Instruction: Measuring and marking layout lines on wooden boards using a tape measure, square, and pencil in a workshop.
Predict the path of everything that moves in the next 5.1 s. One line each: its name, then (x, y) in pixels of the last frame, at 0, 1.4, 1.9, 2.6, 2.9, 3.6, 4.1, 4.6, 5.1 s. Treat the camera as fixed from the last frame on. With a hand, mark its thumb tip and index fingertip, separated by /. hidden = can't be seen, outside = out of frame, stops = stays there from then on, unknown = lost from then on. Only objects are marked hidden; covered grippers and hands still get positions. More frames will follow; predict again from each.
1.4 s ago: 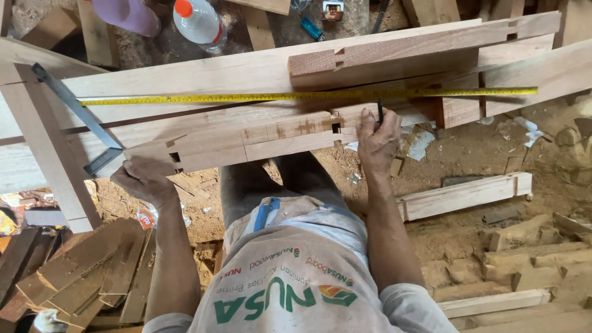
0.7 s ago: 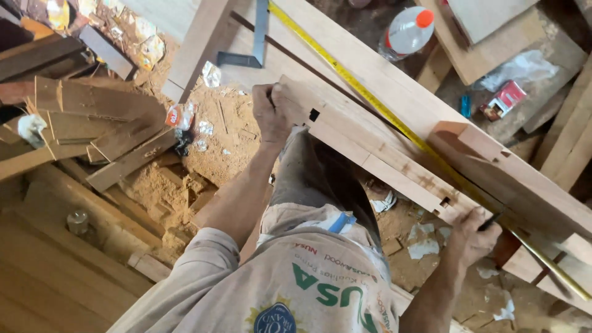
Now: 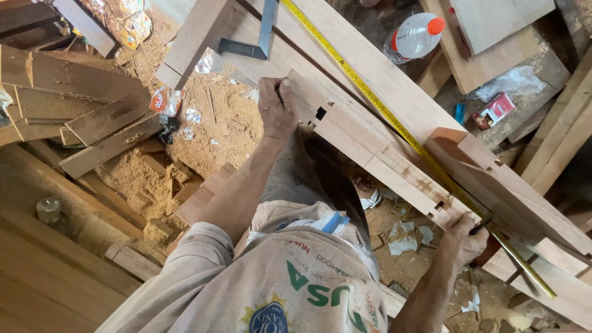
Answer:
metal try square: (265, 30) (265, 30) (265, 30) (265, 30) (293, 43) (314, 52) (390, 150) (405, 162) (416, 157)
black pencil: (481, 226) (476, 230) (467, 231) (462, 265) (459, 280) (425, 278) (370, 209) (376, 213) (389, 208)
mortised pale wooden boards: (380, 154) (386, 164) (383, 162) (405, 186) stops
left hand: (286, 82)/(284, 85) (280, 79)/(275, 82) (292, 86)/(293, 86) (269, 92)/(268, 81) (293, 76)/(298, 71) (295, 109)/(293, 89) (346, 196)/(351, 181) (353, 201)/(360, 188) (359, 195)/(405, 175)
right hand: (473, 215)/(469, 221) (469, 221)/(466, 226) (460, 221)/(461, 228) (476, 261)/(473, 266) (458, 276)/(456, 278) (420, 266)/(415, 264) (364, 201)/(366, 192) (367, 202)/(366, 197) (377, 194)/(376, 191)

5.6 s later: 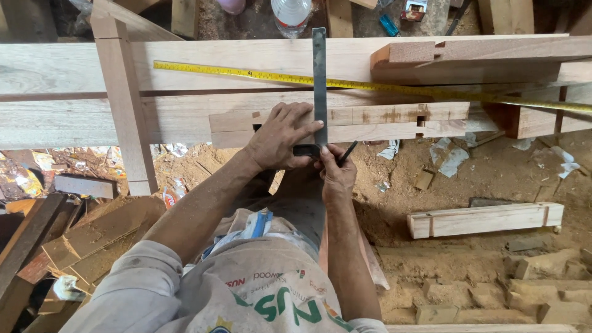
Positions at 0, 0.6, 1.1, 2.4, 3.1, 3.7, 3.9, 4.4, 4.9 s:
black pencil: (347, 154) (348, 154) (346, 152) (348, 151) (371, 175) (350, 171) (348, 170) (346, 170) (341, 154)
right hand: (325, 150)/(327, 148) (325, 149)/(327, 148) (325, 149)/(326, 147) (326, 149)/(327, 147) (353, 156)/(347, 161) (336, 155)/(341, 149) (334, 155)/(338, 150) (333, 154)/(336, 149) (331, 142)/(334, 137)

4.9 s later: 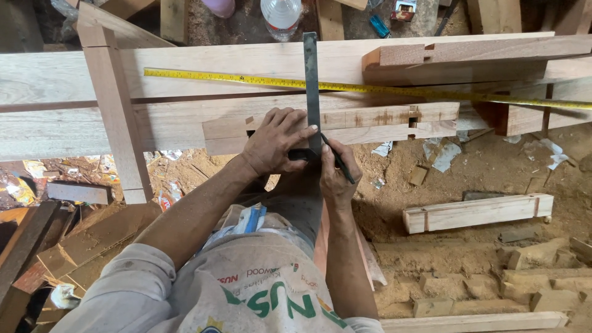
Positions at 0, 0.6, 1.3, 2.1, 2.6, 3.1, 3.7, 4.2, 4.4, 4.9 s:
black pencil: (338, 158) (338, 161) (338, 158) (337, 150) (336, 148) (335, 146) (335, 140) (336, 151) (338, 162) (341, 135)
right hand: (327, 146)/(330, 141) (327, 147)/(329, 141) (327, 142)/(330, 136) (327, 136)/(328, 131) (326, 133)/(326, 129) (325, 131)/(325, 127) (323, 127)/(323, 123) (326, 139)/(324, 135) (326, 149)/(324, 146) (328, 126)/(329, 120)

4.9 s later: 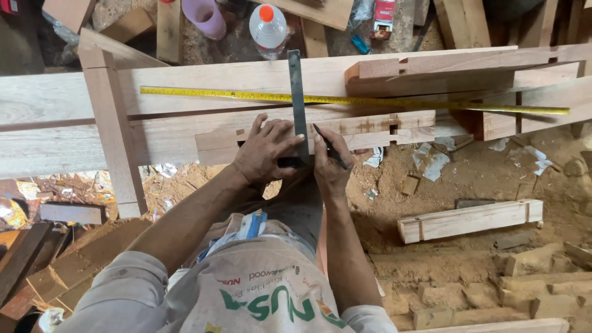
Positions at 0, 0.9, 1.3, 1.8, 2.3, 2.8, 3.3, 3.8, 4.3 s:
metal try square: (299, 110) (304, 98) (307, 99) (303, 99) (307, 101) (308, 105) (318, 103) stops
black pencil: (330, 146) (331, 148) (335, 150) (333, 152) (334, 154) (349, 159) (340, 148) stops
left hand: (295, 169)/(305, 135) (295, 168)/(308, 133) (299, 167)/(310, 135) (295, 168)/(306, 133) (299, 167)/(311, 132) (304, 164)/(312, 131) (313, 164)/(324, 129) stops
right hand: (318, 138)/(318, 133) (321, 138)/(325, 129) (326, 142)/(328, 136) (325, 145)/(326, 140) (323, 144)/(322, 141) (336, 154)/(330, 157) (326, 150)/(324, 153) stops

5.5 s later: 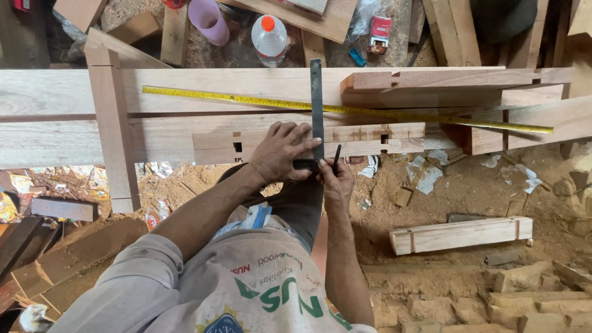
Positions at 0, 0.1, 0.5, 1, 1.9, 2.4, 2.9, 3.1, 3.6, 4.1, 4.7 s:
black pencil: (336, 159) (336, 158) (335, 158) (335, 158) (335, 158) (353, 158) (347, 153) (346, 151) (347, 145) (349, 144) (348, 152)
right hand: (322, 162)/(324, 161) (322, 161)/(323, 161) (320, 161)/(321, 160) (320, 160)/(321, 159) (320, 159)/(321, 158) (344, 156)/(337, 161) (338, 142)/(341, 139) (338, 140)/(341, 137) (338, 135)/(341, 132) (340, 135)/(339, 134) (340, 142)/(339, 143)

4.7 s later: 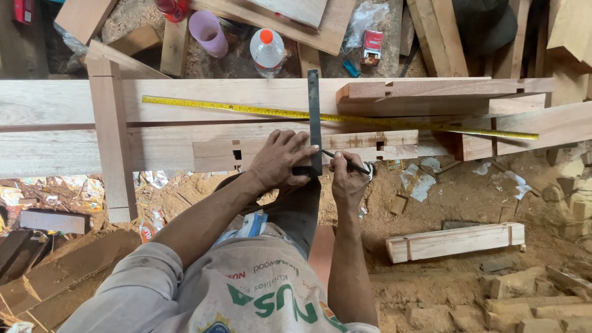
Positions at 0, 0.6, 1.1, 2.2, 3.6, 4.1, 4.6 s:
black pencil: (346, 162) (346, 169) (345, 167) (339, 155) (343, 174) (348, 178) (344, 155)
right hand: (338, 153)/(337, 154) (339, 160)/(336, 161) (338, 158)/(334, 160) (331, 147)/(332, 142) (337, 165)/(334, 164) (341, 169)/(338, 168) (337, 146)/(339, 143)

